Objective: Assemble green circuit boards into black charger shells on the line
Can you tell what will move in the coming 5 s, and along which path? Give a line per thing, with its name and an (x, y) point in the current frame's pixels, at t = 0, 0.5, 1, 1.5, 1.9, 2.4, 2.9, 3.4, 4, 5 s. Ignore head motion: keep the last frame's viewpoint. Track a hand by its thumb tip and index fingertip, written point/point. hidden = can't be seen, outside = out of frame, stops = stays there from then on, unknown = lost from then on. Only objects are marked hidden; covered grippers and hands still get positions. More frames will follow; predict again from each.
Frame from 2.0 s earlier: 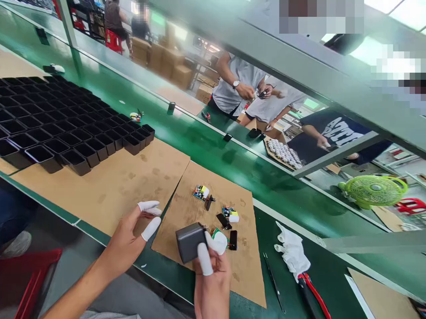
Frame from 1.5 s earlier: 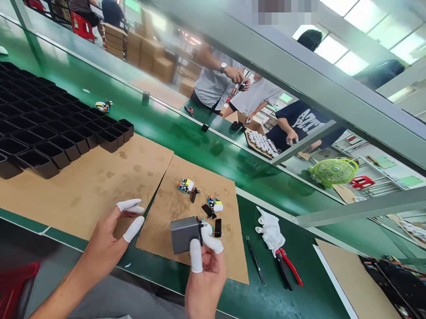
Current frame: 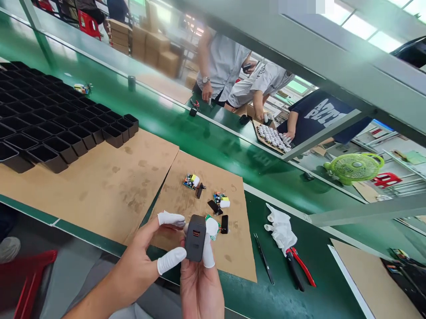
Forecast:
black charger with plug cap: (196, 237) (197, 247) (180, 257) (171, 240) (164, 247) (155, 254) (155, 253) (178, 263) (188, 265) (185, 266)
black tweezers: (264, 258) (264, 258) (264, 258) (269, 266) (217, 274) (198, 279) (201, 278) (203, 267) stops
left hand: (181, 248)/(180, 222) (187, 258)/(185, 231) (184, 263)/(183, 231) (176, 237)/(171, 224) (162, 230)/(163, 230) (154, 233)/(147, 223) (150, 241)/(135, 219) (170, 258)/(163, 235) (174, 266)/(169, 239) (169, 259)/(166, 231)
right hand: (205, 240)/(199, 228) (206, 247)/(193, 234) (192, 248)/(190, 241) (266, 259)/(265, 264) (208, 274)/(204, 258) (196, 276)/(184, 273) (193, 269)/(184, 266) (172, 278)/(176, 270) (185, 271)/(180, 259) (182, 273)/(178, 261)

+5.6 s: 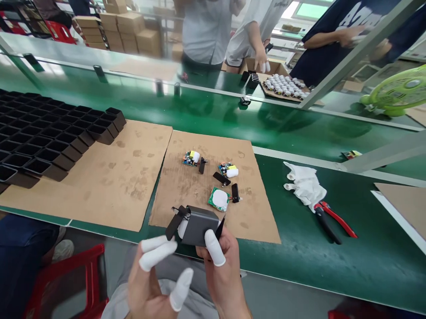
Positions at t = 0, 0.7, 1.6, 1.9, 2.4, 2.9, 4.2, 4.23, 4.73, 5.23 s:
black charger with plug cap: (198, 227) (167, 222) (157, 235) (157, 237) (159, 248) (163, 253) (164, 252) (164, 251) (167, 245) (172, 245)
black tweezers: (220, 229) (204, 233) (207, 249) (203, 246) (207, 258) (207, 255) (212, 259) (212, 259) (212, 258) (215, 257)
left hand: (182, 259)/(166, 247) (154, 220)/(154, 205) (143, 232)/(142, 212) (148, 241)/(131, 223) (108, 252)/(110, 239) (131, 269)/(106, 249) (109, 258)/(110, 256) (110, 257)/(110, 252) (157, 259)/(124, 264) (159, 251)/(131, 244)
right hand: (204, 228)/(205, 239) (209, 230)/(189, 233) (202, 237)/(195, 255) (202, 236)/(193, 247) (184, 244)/(166, 238) (189, 249)/(172, 242) (192, 246)/(173, 236) (192, 246)/(173, 236) (189, 244)/(176, 232) (194, 244)/(181, 232)

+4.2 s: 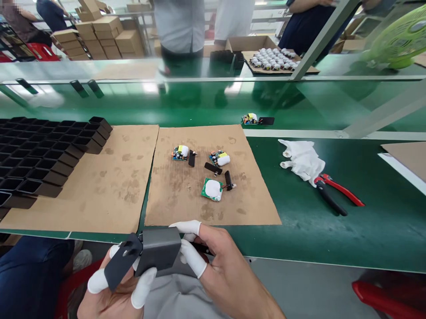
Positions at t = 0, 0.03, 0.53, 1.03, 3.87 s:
black charger with plug cap: (159, 249) (159, 248) (161, 242) (165, 241) (149, 260)
left hand: (108, 263)/(111, 260) (108, 262)/(111, 257) (154, 257)/(124, 266) (156, 249)/(126, 246) (150, 277)/(127, 240)
right hand: (182, 240)/(162, 233) (181, 240)/(162, 233) (179, 238)/(166, 229) (185, 237)/(171, 227) (156, 263)/(157, 258)

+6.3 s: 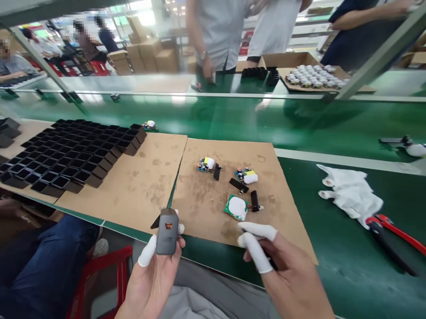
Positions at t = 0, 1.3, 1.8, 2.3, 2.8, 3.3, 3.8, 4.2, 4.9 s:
black charger with plug cap: (168, 232) (169, 242) (170, 245) (171, 252) (174, 257) (173, 239) (187, 241) (177, 214) (189, 213)
black tweezers: (261, 239) (219, 262) (211, 260) (212, 265) (215, 271) (240, 264) (306, 232) (308, 236) (308, 236)
left hand: (157, 236)/(165, 225) (150, 253)/(154, 230) (164, 258)/(152, 222) (170, 270)/(148, 234) (171, 268)/(153, 237) (157, 243)/(157, 230) (177, 239)/(191, 233) (184, 220)/(167, 200) (185, 223)/(190, 205)
right hand: (244, 238)/(236, 226) (201, 249)/(191, 251) (205, 245)/(191, 224) (201, 249)/(185, 243) (208, 257)/(188, 248) (227, 252)/(210, 231) (291, 219)/(288, 219) (256, 230)/(251, 219) (194, 223)/(190, 209)

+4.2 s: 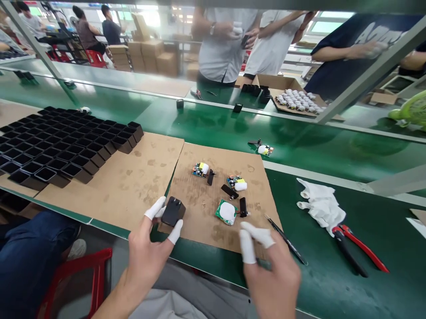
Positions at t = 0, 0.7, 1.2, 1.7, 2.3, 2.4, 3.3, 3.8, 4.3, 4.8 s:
black charger with plug cap: (171, 215) (183, 215) (184, 215) (185, 217) (183, 216) (182, 215) (187, 211) (187, 208) stops
left hand: (177, 221)/(162, 200) (178, 224)/(184, 207) (177, 226)/(184, 211) (180, 228)/(185, 209) (177, 228)/(184, 218) (176, 227)/(184, 216) (181, 227)/(173, 200) (171, 219)/(169, 201) (180, 221)/(185, 202) (177, 217)/(183, 201)
right hand: (244, 233)/(240, 223) (187, 224)/(184, 211) (184, 223)/(183, 214) (193, 222)/(201, 210) (187, 224)/(179, 218) (184, 224)/(180, 224) (198, 227)/(186, 212) (194, 216)/(185, 200) (193, 210)/(187, 203) (192, 215)/(181, 207)

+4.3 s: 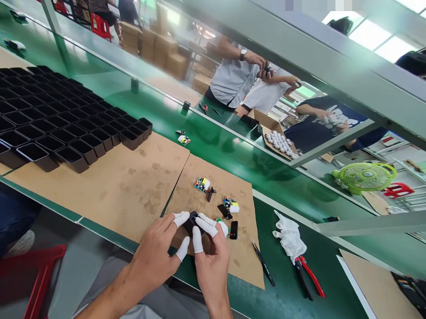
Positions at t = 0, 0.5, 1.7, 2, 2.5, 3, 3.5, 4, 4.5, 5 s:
black charger with plug cap: (192, 223) (191, 224) (223, 232) (219, 223) (197, 221) (198, 218) (199, 219) (209, 223) (217, 226) (206, 221)
left hand: (181, 235)/(188, 217) (179, 232)/(185, 215) (162, 237)/(167, 217) (163, 237)/(169, 217) (165, 236)/(171, 218) (168, 234)/(173, 217) (168, 231)/(173, 217) (166, 230)/(172, 218) (165, 232)/(172, 219) (164, 234)/(172, 219)
right hand: (197, 228)/(193, 220) (197, 234)/(190, 224) (226, 233)/(222, 225) (231, 229)/(237, 228) (199, 230)/(196, 223) (200, 229)/(202, 214) (199, 231)/(204, 217) (215, 227)/(216, 220) (227, 234)/(222, 226) (212, 222)/(214, 218)

